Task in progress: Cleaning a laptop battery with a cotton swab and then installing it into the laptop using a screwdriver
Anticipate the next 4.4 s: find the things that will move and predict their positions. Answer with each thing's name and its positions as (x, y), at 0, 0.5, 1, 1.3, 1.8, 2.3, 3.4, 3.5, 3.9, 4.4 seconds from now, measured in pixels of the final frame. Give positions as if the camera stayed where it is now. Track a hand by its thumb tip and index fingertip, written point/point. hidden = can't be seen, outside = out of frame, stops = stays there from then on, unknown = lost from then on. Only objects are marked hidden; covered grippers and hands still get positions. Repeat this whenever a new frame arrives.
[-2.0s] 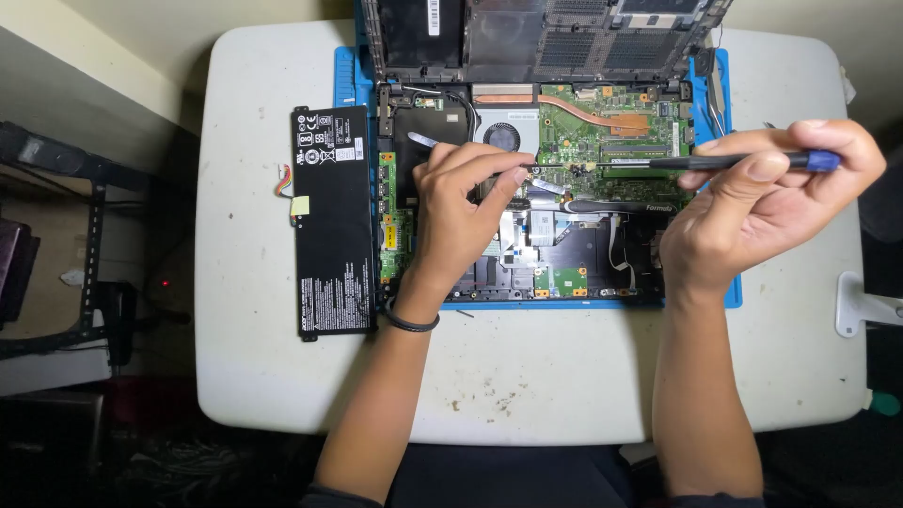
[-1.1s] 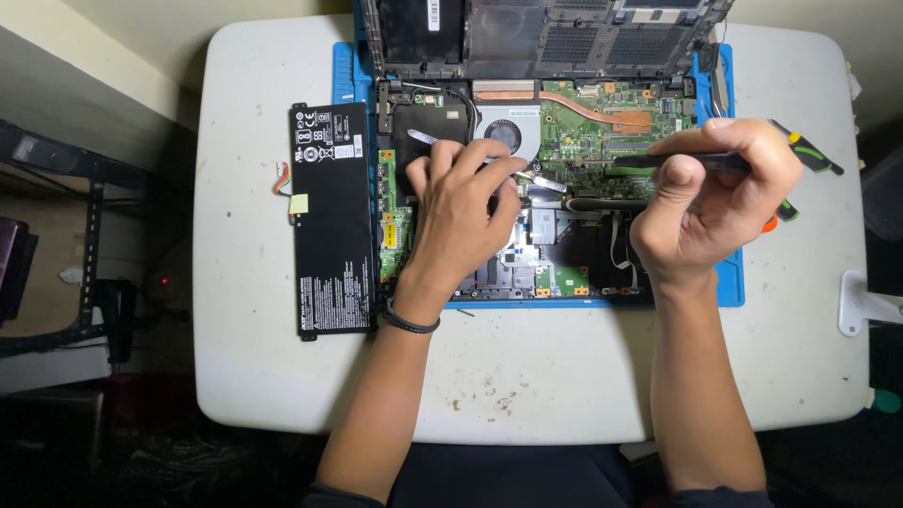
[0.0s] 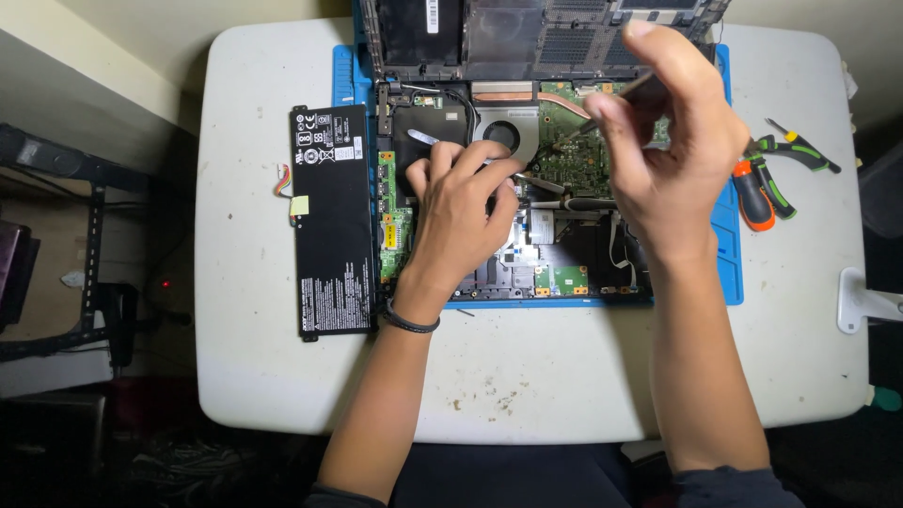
black screwdriver with blue cap: (598, 119) hidden hidden hidden (617, 84) (610, 90) (606, 88) stops
flat metal pry tool: (488, 162) (492, 162) (490, 156) (487, 154) (487, 156) (477, 150) (468, 141) (469, 140) (472, 146) (470, 158)
left hand: (500, 184)/(522, 176) (506, 183)/(529, 172) (505, 177)/(515, 179) (495, 175)/(509, 168) (483, 173)/(508, 158) (482, 167)/(494, 151) (467, 167)/(491, 148) (469, 168)/(489, 149) stops
right hand: (596, 84)/(635, 41) (591, 40)/outside (572, 65)/outside (529, 62)/(530, 22) (664, 38)/outside (647, 31)/(650, 4) (635, 49)/(637, 1) (633, 47)/(642, 25) (638, 46)/(650, 20) (627, 48)/(636, 27)

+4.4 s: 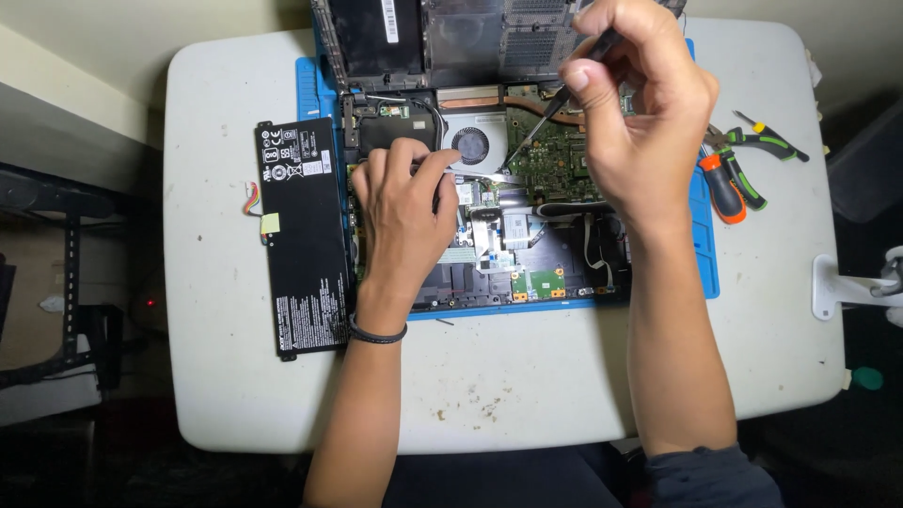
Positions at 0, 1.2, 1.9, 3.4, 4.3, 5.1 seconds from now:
black screwdriver with blue cap: (559, 102) (731, 116) (630, 135) (576, 160) stops
left hand: (445, 176)/(455, 159) (420, 171)/(447, 156) (421, 174)/(442, 148) (494, 184)/(493, 174) (484, 180)/(485, 172) (474, 175)/(481, 166)
right hand: (579, 55)/(585, 34) (845, 97)/(850, 93) (719, 104)/(727, 93) (662, 133)/(668, 122) (642, 147)/(660, 137) (632, 159)/(660, 137)

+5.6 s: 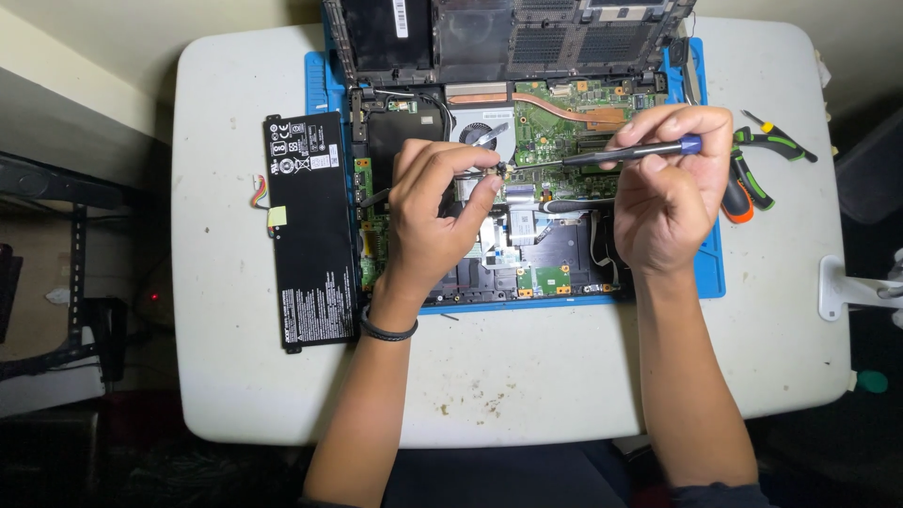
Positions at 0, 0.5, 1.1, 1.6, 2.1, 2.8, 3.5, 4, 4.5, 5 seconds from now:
black screwdriver with blue cap: (590, 159) (578, 153) (575, 157) (575, 164) (599, 161) (652, 144) stops
left hand: (494, 174)/(492, 164) (486, 167)/(490, 170) (487, 169)/(487, 171) (488, 182)/(485, 189) (504, 190)/(502, 195) (489, 172)/(489, 174) (495, 173)/(495, 176) stops
right hand: (647, 159)/(672, 137) (641, 135)/(658, 124) (640, 143)/(658, 129) (636, 142)/(656, 130) (665, 123)/(685, 109) (758, 113)/(770, 93) (756, 116)/(768, 100) (755, 115)/(764, 101) (756, 118)/(771, 105) (749, 115)/(765, 108)

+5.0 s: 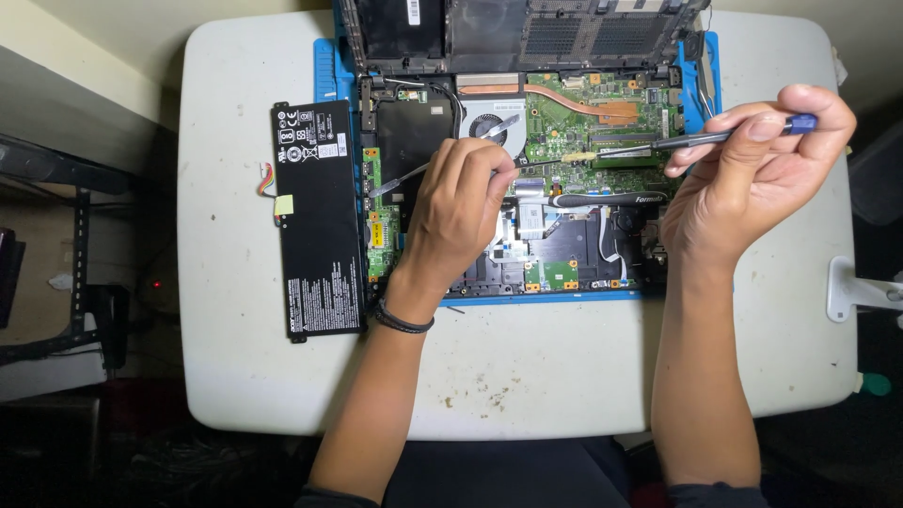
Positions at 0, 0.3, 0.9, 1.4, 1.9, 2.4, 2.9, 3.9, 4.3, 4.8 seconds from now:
black screwdriver with blue cap: (669, 144) (671, 146) (680, 148) (679, 149) (673, 148) (672, 147) (643, 162) (562, 113) (573, 110) (576, 110)
left hand: (511, 170)/(504, 174) (517, 174)/(513, 180) (512, 173)/(509, 174) (507, 171)/(507, 175) (511, 176)/(514, 181) (511, 176)/(509, 172) (482, 177)/(501, 167) (480, 180)/(501, 172) (480, 179)/(505, 159) (468, 167)/(496, 139)
right hand: (770, 109)/(785, 102) (770, 104)/(783, 100) (791, 117)/(803, 104) (791, 117)/(803, 106) (778, 108)/(787, 101) (779, 111)/(794, 102) (709, 141)/(735, 129) (587, 73)/(582, 11) (597, 61)/(599, 16) (606, 64)/(601, 9)

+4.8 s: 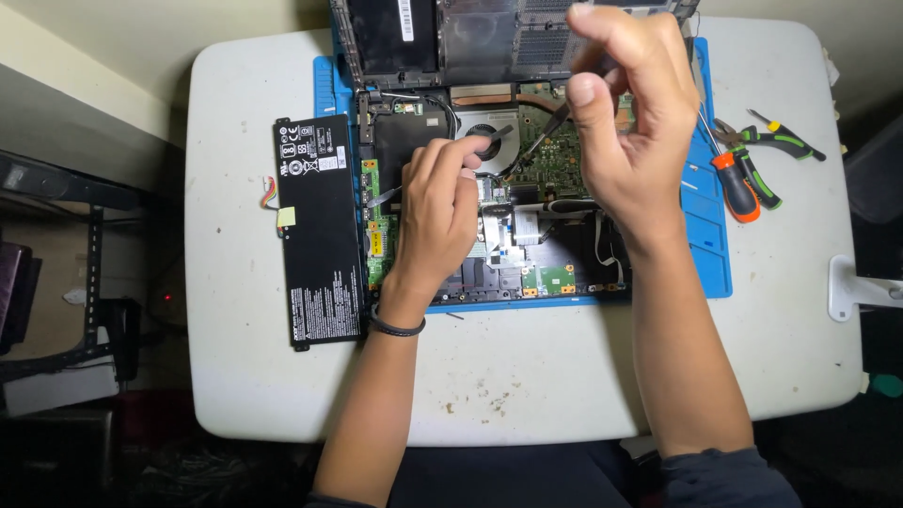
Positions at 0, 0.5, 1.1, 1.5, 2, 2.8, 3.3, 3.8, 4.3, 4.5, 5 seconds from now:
black screwdriver with blue cap: (557, 117) (540, 129) (555, 101) (541, 89) (528, 118) (545, 94) (426, 95) (396, 96) (403, 95) (406, 97) (376, 103)
black and white toothbrush: (576, 206) (576, 206) (576, 206) (576, 206) (576, 206) (576, 206) (575, 187) (540, 193) (501, 172) (501, 172) (583, 138)
left hand: (461, 174)/(488, 147) (535, 149)/(533, 127) (554, 127)/(538, 120) (536, 125)/(531, 116) (526, 130)/(538, 116) (535, 136)/(543, 109) (404, 87)/(431, 71) (359, 90)/(377, 63) (367, 89)/(386, 68) (372, 93)/(391, 71) (336, 98)/(354, 80)
right hand: (583, 73)/(577, 21) (543, 92)/(533, 49) (571, 86)/(543, 25) (536, 88)/(519, 55) (522, 74)/(528, 59) (537, 98)/(530, 40) (582, 195)/(582, 184) (554, 200)/(562, 192) (543, 159)/(520, 166) (541, 160)/(517, 164) (596, 131)/(600, 136)

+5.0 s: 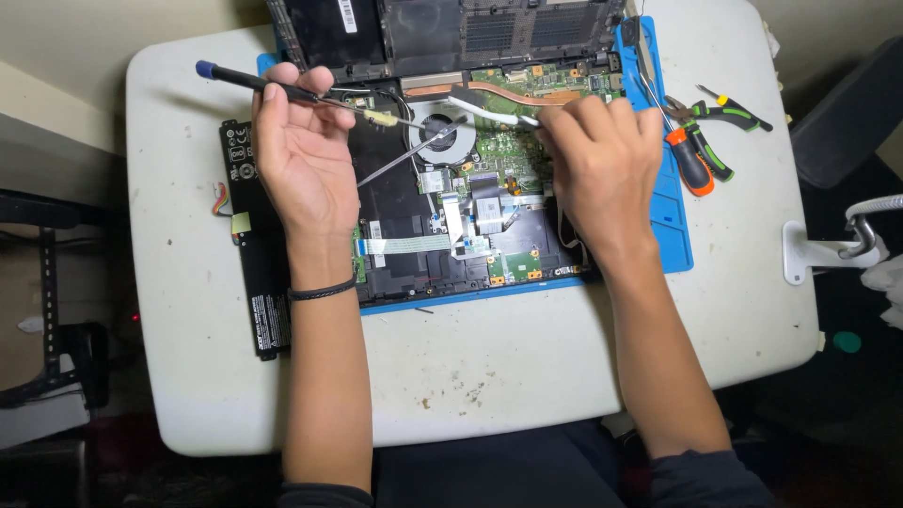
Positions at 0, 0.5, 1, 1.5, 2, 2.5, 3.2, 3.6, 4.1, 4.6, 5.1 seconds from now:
black screwdriver with blue cap: (317, 99) (360, 119) (361, 127) (392, 134) (423, 131) (533, 171) (533, 178) (531, 179) (525, 177) (529, 207) (513, 170)
black and white toothbrush: (528, 121) (611, 111) (531, 145) (521, 160) (544, 154) stops
black coin cell battery with wires: (585, 205) (585, 205) (585, 205) (585, 205) (585, 205) (583, 204) (580, 207) (577, 215) (572, 221) (574, 186) (577, 143)
left hand: (274, 95)/(292, 76) (340, 88)/(353, 105) (333, 91)/(357, 108) (373, 96)/(393, 110) (421, 104)/(437, 110) (543, 175)/(535, 189) (548, 180)/(526, 199) (547, 181)/(522, 200) (532, 185)/(537, 190) (551, 208)/(555, 204) (539, 175)/(552, 186)
right hand: (545, 114)/(549, 120) (622, 105)/(608, 118) (558, 132)/(545, 133) (547, 146)/(532, 139) (602, 218)/(625, 232) (603, 216)/(624, 229) (603, 216)/(614, 224) (596, 226)/(598, 214) (591, 232)/(600, 223) (569, 211)/(578, 216) (555, 180)/(559, 163)

